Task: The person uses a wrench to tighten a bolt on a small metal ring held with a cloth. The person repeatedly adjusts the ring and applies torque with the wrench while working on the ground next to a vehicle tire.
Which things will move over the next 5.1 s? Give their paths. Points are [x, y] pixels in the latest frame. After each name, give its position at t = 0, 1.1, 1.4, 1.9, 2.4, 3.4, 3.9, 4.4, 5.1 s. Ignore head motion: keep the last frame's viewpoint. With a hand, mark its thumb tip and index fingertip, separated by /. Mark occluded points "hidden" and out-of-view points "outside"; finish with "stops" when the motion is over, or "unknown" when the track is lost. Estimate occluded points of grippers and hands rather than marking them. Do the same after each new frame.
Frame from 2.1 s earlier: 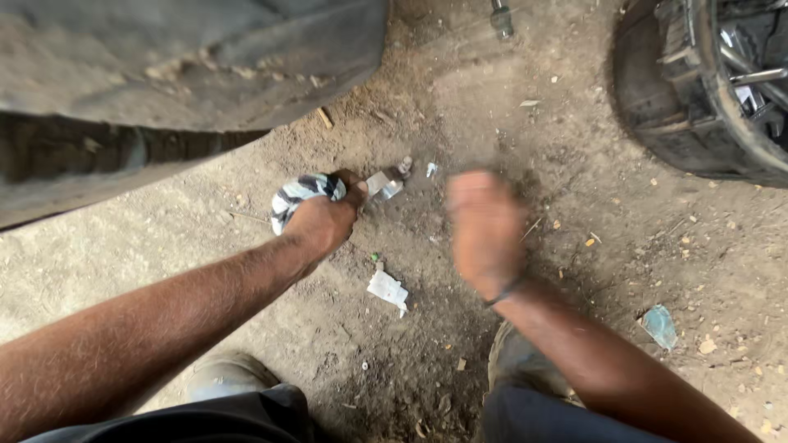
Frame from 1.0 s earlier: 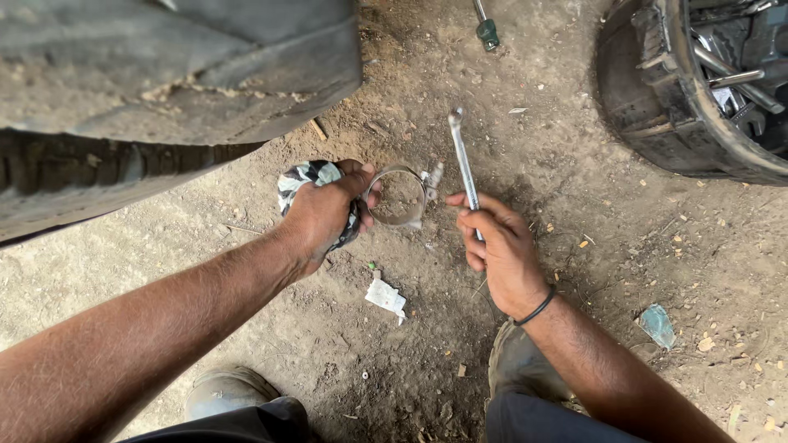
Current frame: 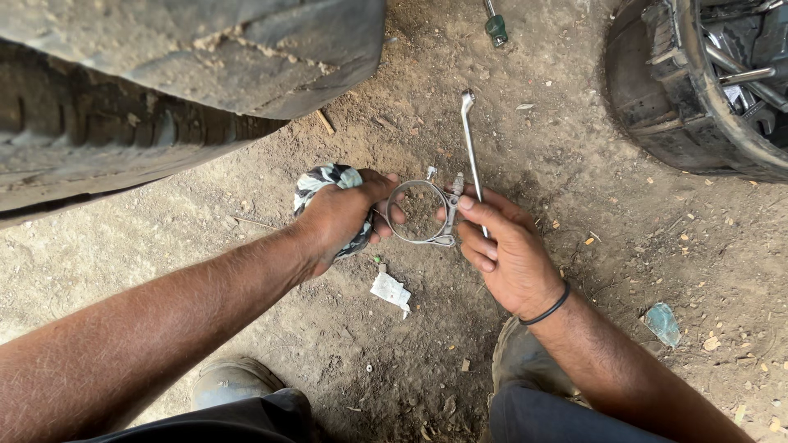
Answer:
silver ring wrench: [473, 160] [461, 168] [459, 169] [451, 182] [456, 181] [502, 153] [504, 149] [503, 156] [433, 206]
metal ring clamp with bolt: [417, 212] [430, 208] [433, 210] [431, 215] [433, 215] [439, 223] [440, 229] [436, 225] [397, 232]
black and white striped cloth: [326, 191] [359, 201] [363, 202] [361, 207] [364, 210] [369, 220] [371, 224] [364, 221] [330, 208]
left hand: [387, 178]/[401, 198] [444, 252]/[428, 207] [444, 251]/[431, 212] [445, 259]/[429, 223] [446, 257]/[425, 208] [421, 253]/[438, 183] [424, 259]/[440, 188] [430, 262]/[428, 185] [378, 204]/[389, 226]
right hand: [469, 205]/[458, 200] [461, 227]/[450, 200] [453, 238]/[447, 210] [448, 243]/[445, 210] [457, 239]/[452, 212] [492, 202]/[483, 189] [497, 197]/[487, 187] [499, 198]/[487, 190] [451, 240]/[431, 220]

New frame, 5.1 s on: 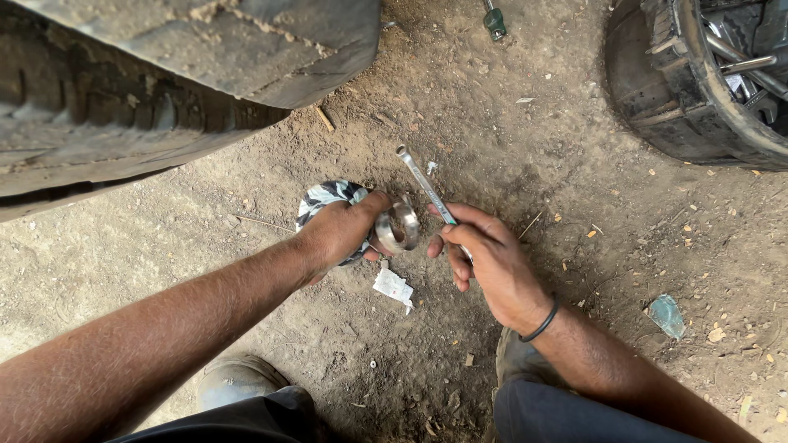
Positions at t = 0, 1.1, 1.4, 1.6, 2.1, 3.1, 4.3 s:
silver ring wrench: [433, 199] [423, 209] [424, 209] [423, 210] [424, 208] [432, 138] [442, 175]
metal ring clamp with bolt: [398, 226] [385, 256] [383, 256] [384, 255] [388, 236] [381, 194] [394, 194]
black and white striped cloth: [330, 204] [329, 207] [309, 224] [315, 234] [313, 211] [316, 202] [325, 202]
left hand: [378, 199]/[389, 221] [328, 234]/[372, 238] [371, 250]/[351, 256] [370, 270]/[344, 284] [329, 246]/[369, 231] [378, 218]/[358, 204] [386, 218]/[376, 210]
right hand: [452, 233]/[431, 214] [446, 235]/[432, 234] [444, 238]/[433, 237] [438, 241]/[427, 242] [443, 238]/[427, 236] [449, 216]/[430, 223] [433, 227]/[418, 240]

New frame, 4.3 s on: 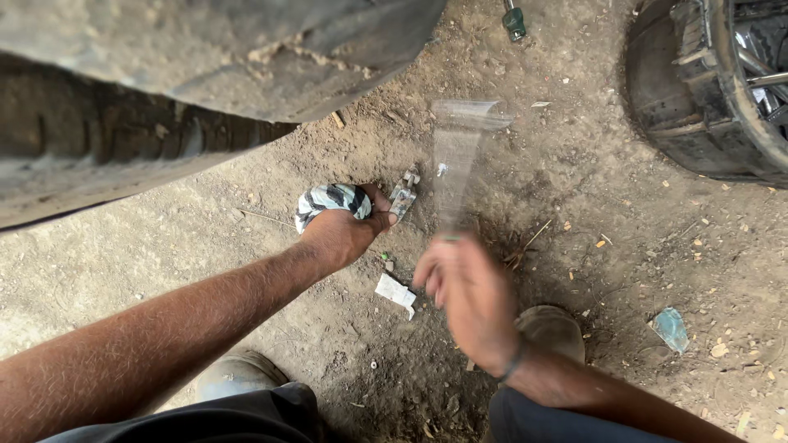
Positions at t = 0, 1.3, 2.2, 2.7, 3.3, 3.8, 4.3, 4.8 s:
silver ring wrench: [456, 185] [462, 198] [417, 202] [455, 158] [432, 169] [415, 202] [419, 194] [436, 187]
left hand: [393, 222]/[382, 213] [384, 225]/[367, 227] [391, 215]/[383, 219] [392, 209]/[381, 217] [400, 219]/[388, 208] [390, 217]/[381, 202] [388, 222]/[382, 204] [378, 228]/[375, 210]
right hand: [444, 238]/[427, 249] [441, 244]/[420, 249] [442, 236]/[429, 259] [464, 235]/[447, 244] [459, 236]/[446, 253] [442, 241]/[437, 269] [445, 242]/[434, 261] [450, 246]/[438, 266]

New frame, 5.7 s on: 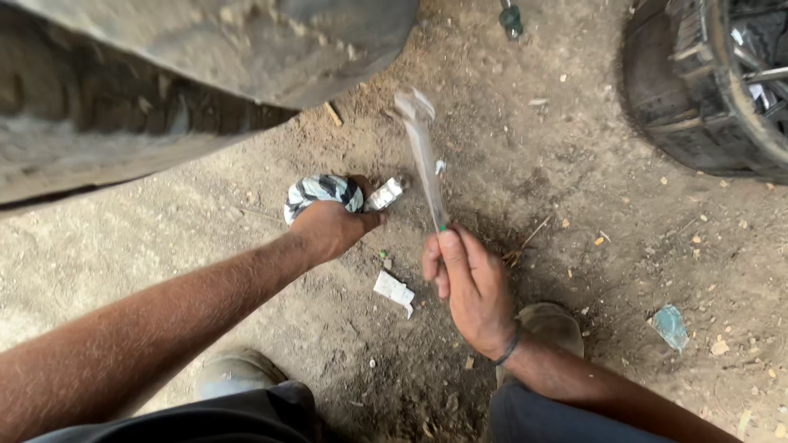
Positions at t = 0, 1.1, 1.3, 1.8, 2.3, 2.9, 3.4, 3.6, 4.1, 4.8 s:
silver ring wrench: [430, 178] [434, 172] [415, 191] [427, 187] [405, 208] [452, 183] [431, 183] [427, 199] [427, 225] [437, 213]
metal ring clamp with bolt: [384, 194] [389, 189] [398, 191] [393, 201] [389, 202] [376, 183] [363, 189] stops
black and white striped cloth: [321, 194] [320, 190] [329, 188] [327, 194] [325, 196] [305, 188] [296, 191] [293, 191] [294, 186] [287, 191]
left hand: [373, 229]/[359, 226] [372, 218]/[369, 204] [383, 232]/[391, 225] [352, 248]/[374, 238] [370, 239]/[378, 234] [359, 196]/[368, 204] [312, 235]/[347, 204] [315, 227]/[344, 199] [299, 217]/[336, 205] [342, 199]/[317, 180]
right hand: [442, 238]/[425, 260] [459, 223]/[445, 248] [441, 235]/[434, 259] [442, 248]/[431, 260] [437, 247]/[432, 270] [463, 230]/[448, 249] [442, 243]/[430, 259] [443, 246]/[428, 263] [442, 261]/[433, 281] [458, 242]/[448, 265]

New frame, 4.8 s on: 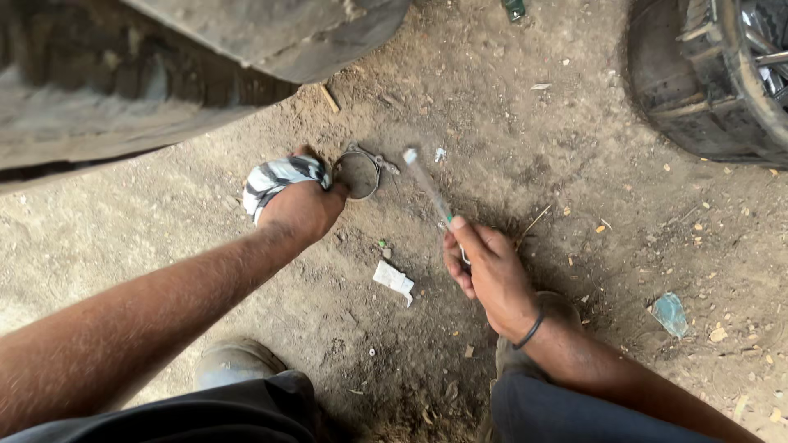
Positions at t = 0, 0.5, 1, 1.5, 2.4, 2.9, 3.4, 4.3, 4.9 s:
silver ring wrench: [437, 201] [447, 190] [426, 196] [430, 154] [444, 179] [450, 157] [427, 213] [477, 149] [463, 155]
metal ring clamp with bolt: [358, 172] [365, 171] [396, 182] [367, 160] [385, 186] [383, 176] [381, 173] [376, 175] [382, 170]
black and white striped cloth: [283, 180] [311, 183] [324, 168] [282, 139] [309, 172] [305, 166] [304, 168] [298, 166] [307, 162]
left hand: [340, 188]/[314, 168] [327, 196]/[341, 173] [386, 182]/[391, 192] [342, 168]/[339, 178] [370, 188]/[377, 189] [364, 179]/[373, 179] [355, 172]/[369, 170] [350, 172]/[361, 168] [359, 174]/[370, 173]
right hand: [459, 231]/[448, 254] [455, 223]/[441, 241] [453, 221]/[443, 232] [444, 230]/[434, 234] [444, 243]/[438, 262] [467, 230]/[452, 241] [449, 240]/[440, 256] [457, 230]/[441, 245] [472, 227]/[454, 241]

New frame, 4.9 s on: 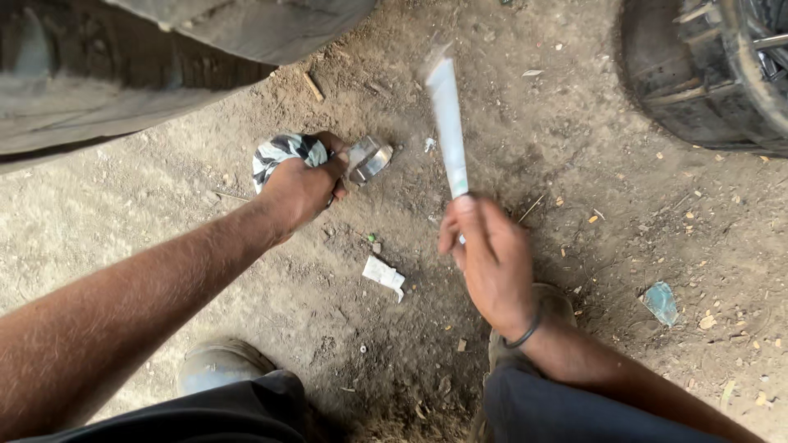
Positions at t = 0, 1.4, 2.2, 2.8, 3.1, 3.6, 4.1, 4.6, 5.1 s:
silver ring wrench: [451, 141] [462, 132] [431, 175] [434, 178] [429, 183] [413, 206] [416, 214] [411, 183] [413, 145]
metal ring clamp with bolt: [367, 160] [367, 164] [364, 163] [347, 144] [344, 146] [322, 159] [354, 159] stops
black and white striped cloth: [287, 154] [285, 157] [280, 158] [255, 149] [277, 172] [278, 177] [284, 167] stops
left hand: [343, 165]/[355, 164] [340, 164]/[350, 164] [338, 162]/[349, 163] [318, 163]/[313, 165] [333, 189]/[324, 163] [328, 197]/[313, 179] [323, 198]/[348, 178] [354, 175]/[340, 165] [357, 176]/[342, 185]
right hand: [462, 217]/[444, 232] [461, 213]/[442, 231] [451, 222]/[436, 241] [454, 210]/[445, 238] [449, 219]/[437, 241] [419, 253]/[409, 254] [426, 257]/[414, 250] [425, 232]/[411, 223] [435, 219]/[426, 207]

